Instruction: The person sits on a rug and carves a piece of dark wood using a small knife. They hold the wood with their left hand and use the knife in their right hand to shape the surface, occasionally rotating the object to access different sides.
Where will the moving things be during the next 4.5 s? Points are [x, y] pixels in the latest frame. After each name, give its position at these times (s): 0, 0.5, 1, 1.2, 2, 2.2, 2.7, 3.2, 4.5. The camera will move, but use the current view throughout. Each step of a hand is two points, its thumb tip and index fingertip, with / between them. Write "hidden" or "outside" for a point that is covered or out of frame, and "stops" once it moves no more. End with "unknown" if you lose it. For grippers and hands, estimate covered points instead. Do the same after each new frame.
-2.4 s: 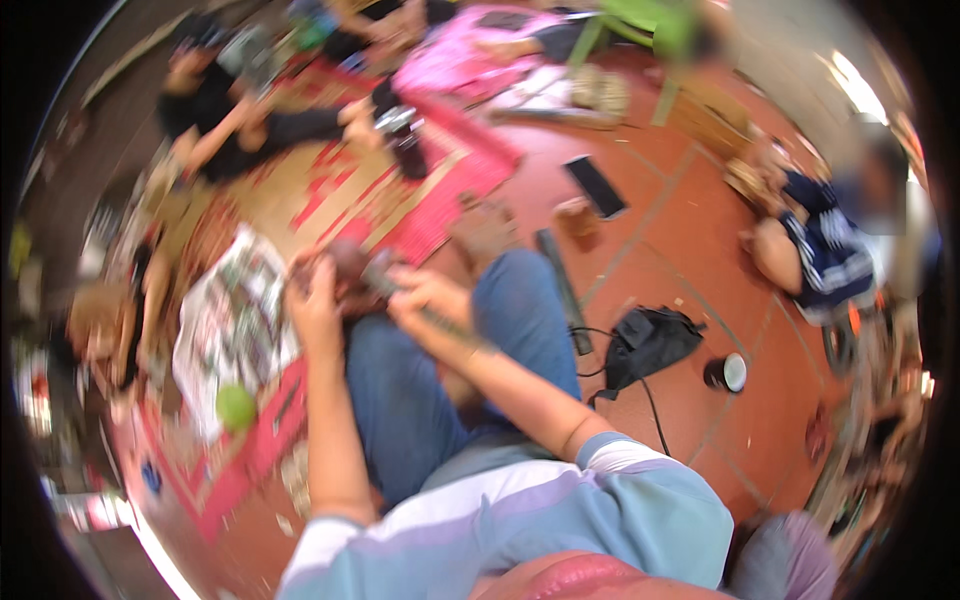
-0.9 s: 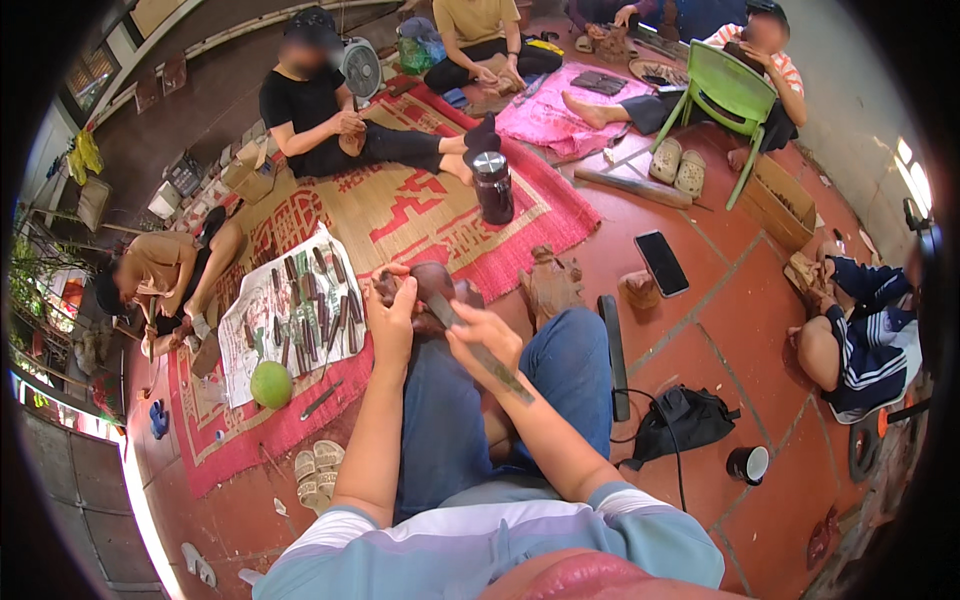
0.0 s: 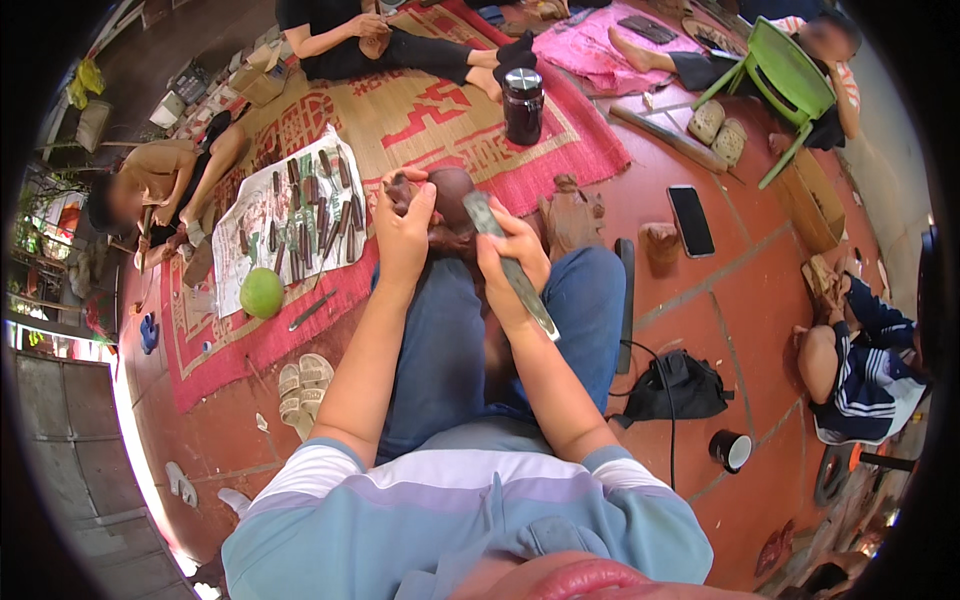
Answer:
dark carved wooden statue: [447, 214] [454, 211] [470, 230] [469, 230] [472, 230] [468, 231] [472, 231] [464, 229] [463, 211]
flat metal carving knife: [511, 267] [501, 271] [591, 270] [587, 276] [565, 291] [536, 225] [559, 150] [521, 169] [625, 262]
left hand: [429, 184]/[422, 176] [427, 182]/[421, 176] [407, 195]/[402, 171] [449, 216]/[413, 165] [453, 168]/[468, 146] [453, 170]/[474, 150] [458, 161]/[493, 152] [440, 149]/[495, 155] [524, 280]/[511, 224]
right hand: [477, 236]/[494, 246] [469, 246]/[483, 248] [570, 251]/[577, 230] [570, 263]/[569, 242] [514, 250]/[499, 244] [518, 219]/[502, 219] [509, 170]/[499, 169] [504, 203]/[490, 205] [587, 241]/[588, 244]

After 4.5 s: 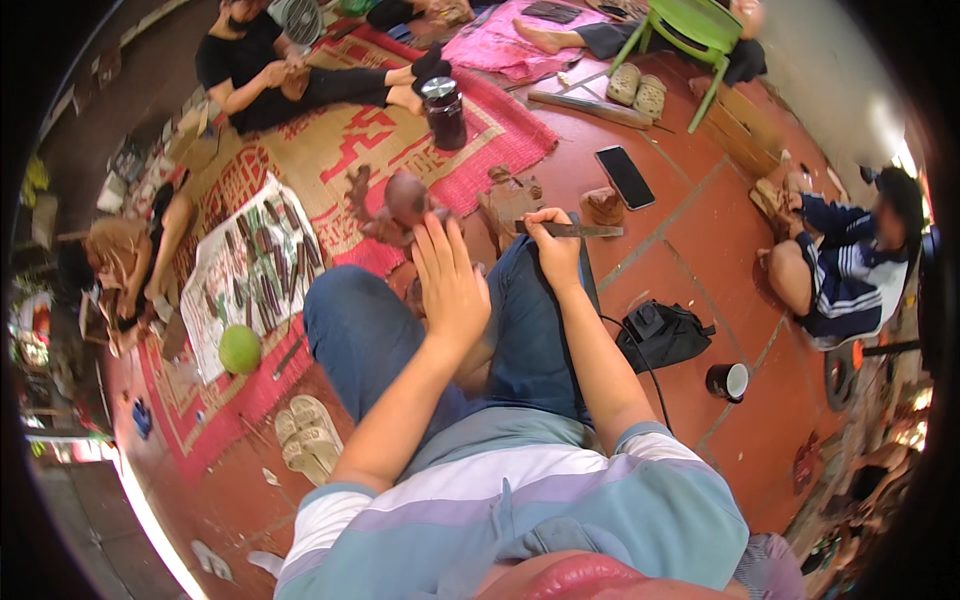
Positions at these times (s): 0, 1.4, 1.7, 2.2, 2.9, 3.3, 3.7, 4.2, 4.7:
dark carved wooden statue: [405, 219] [426, 235] [426, 235] [410, 249] [428, 252] [424, 245] [428, 241] [436, 236] [426, 304]
flat metal carving knife: [570, 229] [551, 246] [564, 239] [455, 220] [486, 257] [443, 154] [570, 144] [562, 229] [557, 234]
left hand: [478, 270]/[452, 220] [464, 288]/[466, 248] [414, 330]/[418, 328] [369, 175]/[389, 153] [386, 172]/[430, 157] [378, 176]/[425, 163] [367, 184]/[407, 170] [370, 204]/[348, 181] [354, 332]/[313, 308]
right hand: [529, 220]/[532, 222] [516, 236]/[519, 234] [529, 227]/[529, 220] [437, 222]/[427, 215] [442, 231]/[431, 221] [437, 177]/[434, 169] [519, 144]/[530, 136] [522, 220]/[525, 221] [518, 224]/[521, 225]

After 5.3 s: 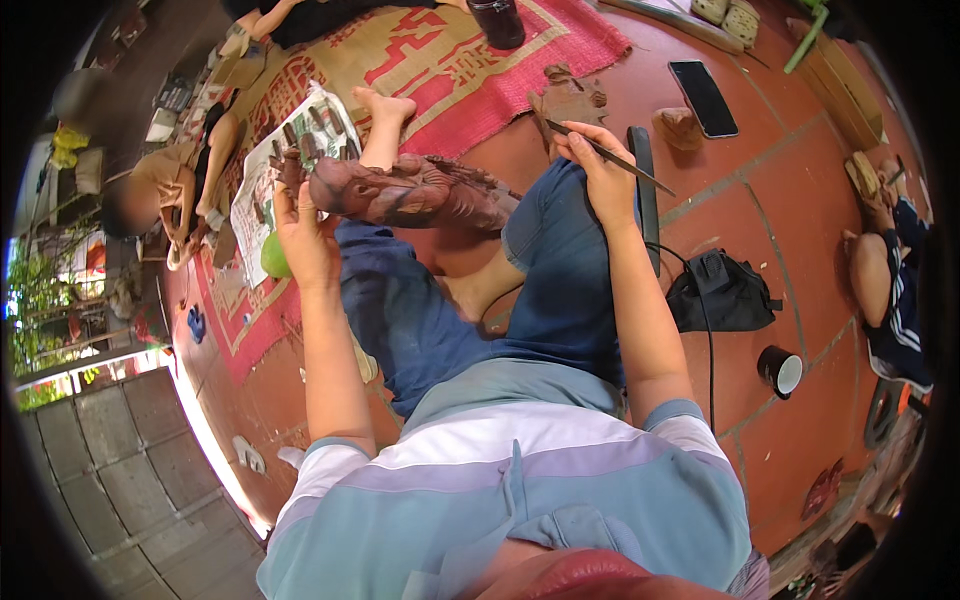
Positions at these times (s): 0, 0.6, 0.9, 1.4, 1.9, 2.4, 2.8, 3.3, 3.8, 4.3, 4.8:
dark carved wooden statue: [413, 193] [382, 252] [389, 278] [400, 269] [418, 218] [421, 201] [421, 201] [421, 201] [429, 220] stops
flat metal carving knife: [610, 156] [508, 160] [502, 198] [528, 167] [546, 148] [526, 215] [456, 263] [520, 188] [498, 184] [494, 165] [507, 155]
left hand: [303, 183]/[297, 172] [262, 272]/[267, 255] [277, 302]/[276, 278] [258, 297]/[295, 269] [278, 220]/[324, 199] [347, 264]/[355, 262] [444, 301]/[455, 304] [442, 260]/[452, 252] [333, 209]/[310, 207] [340, 215]/[321, 202] [341, 214]/[322, 202]
right hand: [576, 136]/[570, 127] [487, 166]/[485, 173] [486, 192]/[475, 199] [511, 163]/[497, 160] [531, 143]/[536, 133] [512, 206]/[503, 221] [461, 247]/[460, 246] [481, 183]/[479, 176] [459, 187]/[461, 183] [458, 184]/[463, 179] [462, 166]/[468, 165]

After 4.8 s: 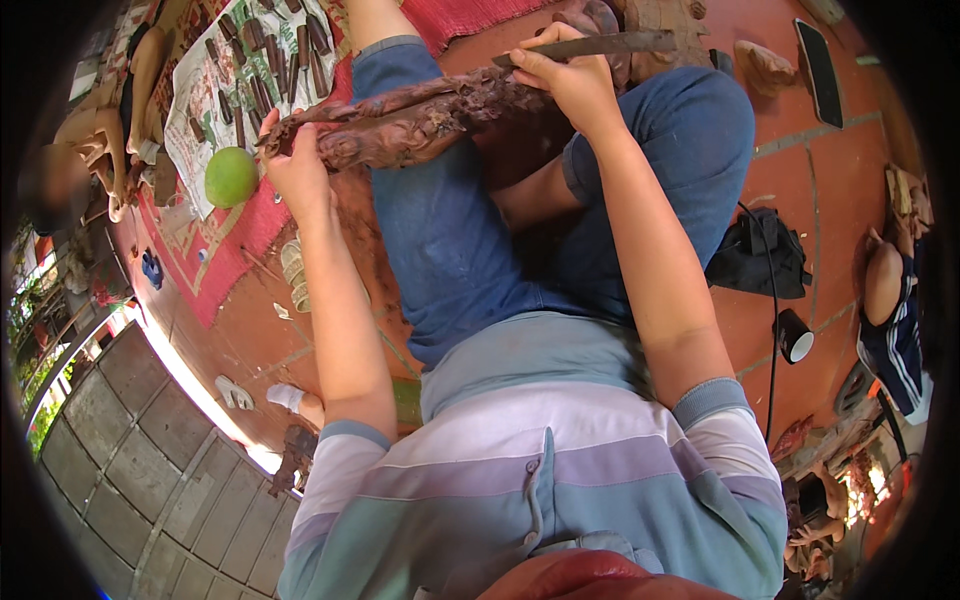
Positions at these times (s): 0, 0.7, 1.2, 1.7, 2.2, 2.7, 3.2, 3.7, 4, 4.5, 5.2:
flat metal carving knife: [582, 48] [597, 78] [592, 74] [585, 46] [560, 30] [534, 32] [529, 32] [538, 31] stops
left hand: [307, 122]/[276, 109] [514, 194]/[486, 140] [546, 163]/[501, 94] [551, 150]/[494, 78] [559, 136]/[496, 73] [554, 135]/[484, 71] [552, 135]/[477, 75] [559, 136]/[484, 77] [556, 137]/[483, 73] [559, 126]/[478, 75] [561, 125]/[482, 77]
right hand: [511, 52]/[517, 51] [527, 80]/[533, 76] [521, 80]/[524, 77] [523, 71]/[520, 64] [510, 61]/[510, 58] [502, 60]/[500, 57] [496, 66]/[498, 69] [500, 64]/[497, 56] [502, 61]/[502, 61] [496, 64]/[500, 66] [498, 55]/[500, 62]

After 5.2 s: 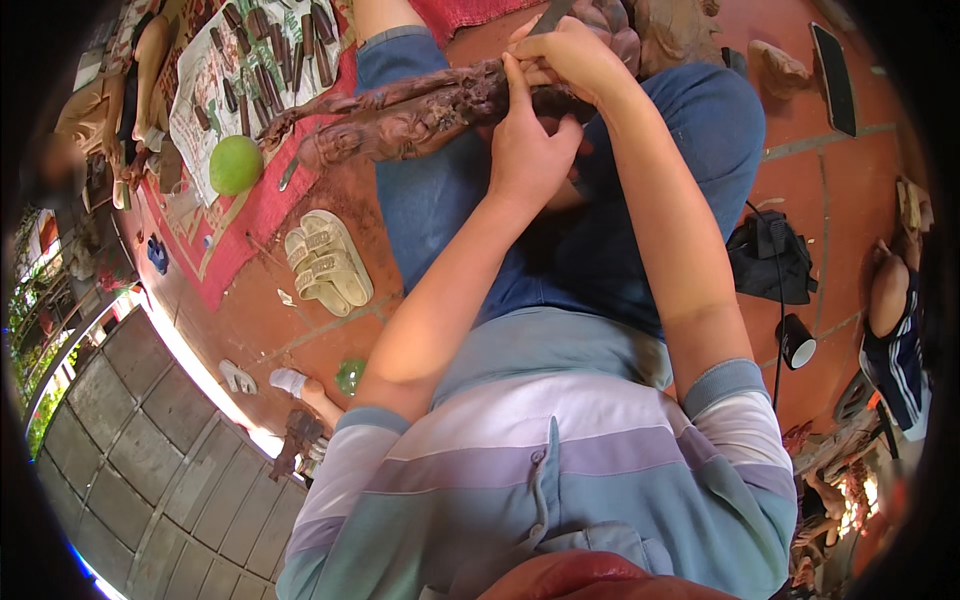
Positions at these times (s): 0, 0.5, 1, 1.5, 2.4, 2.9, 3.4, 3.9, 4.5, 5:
dark carved wooden statue: [439, 109] [437, 109] [435, 108] [439, 109] [434, 107] [399, 114] [399, 114] [453, 100] stops
flat metal carving knife: [550, 18] [551, 16] [554, 14] [544, 16] [565, 16] [560, 23] outside [572, 45] [593, 51] [583, 58]
left hand: [568, 121]/[488, 69] [577, 122]/[491, 67] [576, 123]/[498, 63] [575, 122]/[490, 63] [575, 132]/[502, 65] [492, 79]/[488, 42] [481, 77]/[486, 53] [568, 139]/[506, 71] [576, 145]/[522, 68] [566, 147]/[519, 72]
right hand: [505, 47]/[507, 54] [510, 48]/[514, 55] [509, 44]/[506, 44] [506, 51]/[508, 58] [521, 44]/[519, 41] [517, 25]/[510, 29] [553, 11]/[547, 11] [530, 65]/[532, 52] [544, 60]/[547, 56] [539, 65]/[543, 59]

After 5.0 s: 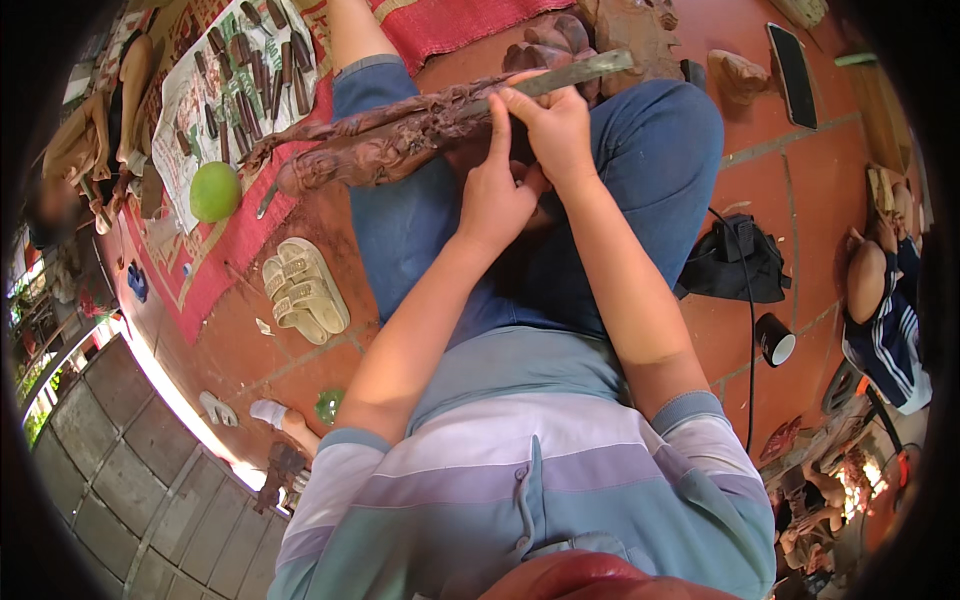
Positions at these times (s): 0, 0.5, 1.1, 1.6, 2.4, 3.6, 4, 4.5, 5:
flat metal carving knife: [546, 82] [539, 84] [530, 68] [469, 64] [428, 76] [567, 157] [549, 166] [553, 157] [560, 154]
left hand: [533, 169]/[487, 99] [524, 168]/[479, 106] [473, 140]/[465, 107] [482, 153]/[488, 147] [461, 183]/[465, 179] [494, 212]/[460, 154] [510, 203]/[473, 139] [523, 200]/[478, 136] [538, 198]/[484, 130]
right hand: [505, 91]/[509, 86] [494, 97]/[504, 87] [500, 120]/[501, 104] [791, 73]/[814, 80] [490, 161]/[472, 114] [513, 135]/[518, 127] [496, 142]/[497, 135] [496, 139]/[495, 132] [503, 134]/[502, 128]

